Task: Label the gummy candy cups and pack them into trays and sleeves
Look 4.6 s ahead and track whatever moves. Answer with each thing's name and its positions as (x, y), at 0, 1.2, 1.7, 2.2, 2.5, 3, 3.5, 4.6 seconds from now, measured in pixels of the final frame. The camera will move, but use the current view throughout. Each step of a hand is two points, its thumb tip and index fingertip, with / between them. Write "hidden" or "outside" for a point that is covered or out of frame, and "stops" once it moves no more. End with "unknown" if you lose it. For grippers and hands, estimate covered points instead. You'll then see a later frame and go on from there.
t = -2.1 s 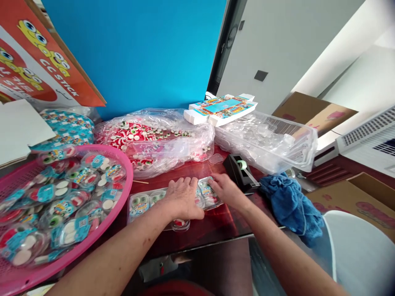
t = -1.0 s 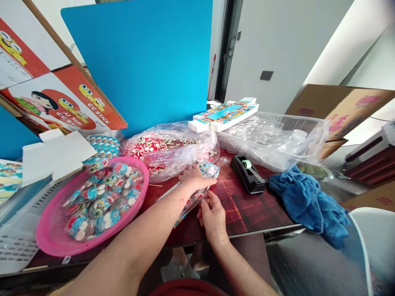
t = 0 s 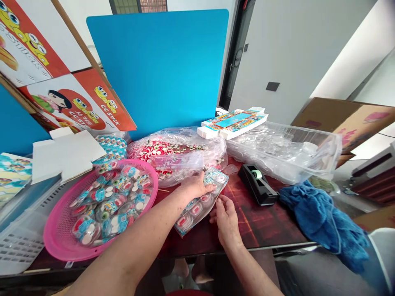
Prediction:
clear tray pack of gummy candy cups: (199, 200) (213, 205) stops
left hand: (216, 186)/(203, 173) (219, 191)/(209, 176) (221, 192)/(209, 177) (222, 193)/(210, 177) (224, 194)/(210, 177) (229, 205)/(224, 190) (231, 210)/(223, 189) (234, 226)/(229, 204)

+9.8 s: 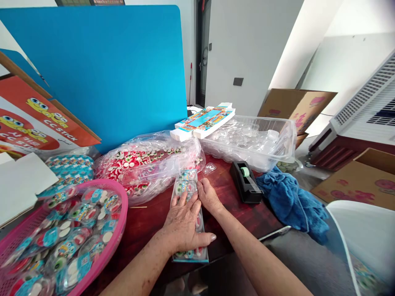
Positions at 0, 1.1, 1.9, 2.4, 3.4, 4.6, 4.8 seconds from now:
left hand: (215, 238)/(204, 198) (215, 252)/(217, 231) (214, 252)/(217, 234) (213, 253)/(215, 235) (213, 246)/(215, 233) (211, 217)/(211, 223) (210, 217)/(209, 223)

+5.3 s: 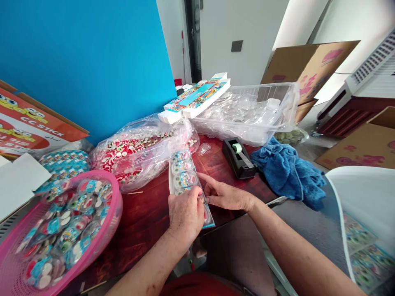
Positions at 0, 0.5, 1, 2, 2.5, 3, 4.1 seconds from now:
clear tray pack of gummy candy cups: (188, 189) (188, 189) (187, 191) (174, 197) (172, 198) (170, 201) (162, 204)
left hand: (200, 197)/(202, 196) (192, 210)/(194, 213) (166, 190)/(189, 170) (189, 204)/(192, 179) (205, 203)/(198, 180) (203, 198)/(205, 177) (208, 187)/(202, 171)
right hand: (204, 199)/(196, 174) (203, 186)/(201, 193) (190, 240)/(199, 202) (209, 190)/(206, 169) (208, 179)/(204, 175) (210, 178)/(207, 175) (212, 180)/(210, 176)

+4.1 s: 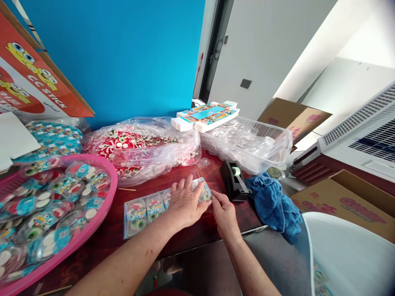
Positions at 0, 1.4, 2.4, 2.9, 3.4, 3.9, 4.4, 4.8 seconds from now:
clear tray pack of gummy candy cups: (169, 207) (159, 210) (159, 210) (159, 210) (159, 210) (159, 210) (157, 213) (186, 205)
left hand: (209, 201)/(204, 184) (202, 204)/(204, 190) (192, 211)/(200, 195) (192, 219)/(200, 203) (193, 216)/(202, 200) (192, 218)/(201, 201) (153, 231)/(159, 192) (204, 208)/(185, 182)

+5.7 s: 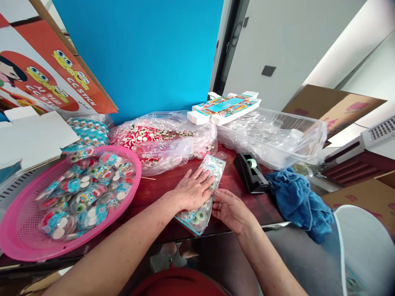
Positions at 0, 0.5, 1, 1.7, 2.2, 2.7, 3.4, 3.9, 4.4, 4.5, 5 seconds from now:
left hand: (213, 190)/(215, 177) (216, 191)/(215, 177) (216, 199)/(218, 179) (215, 197)/(217, 179) (214, 197)/(217, 179) (215, 198)/(217, 180) (215, 199)/(219, 181) (214, 198)/(219, 183) (212, 211)/(212, 188) (208, 215)/(208, 192) (205, 217)/(209, 193)
right hand: (213, 191)/(217, 191) (205, 219)/(207, 227) (225, 178)/(226, 184) (256, 166)/(259, 172) (274, 174)/(272, 176) (258, 191)/(268, 197) (219, 173)/(224, 177) (217, 182)/(226, 177) (217, 181)/(217, 188) (241, 176)/(241, 183) (256, 171)/(262, 176)

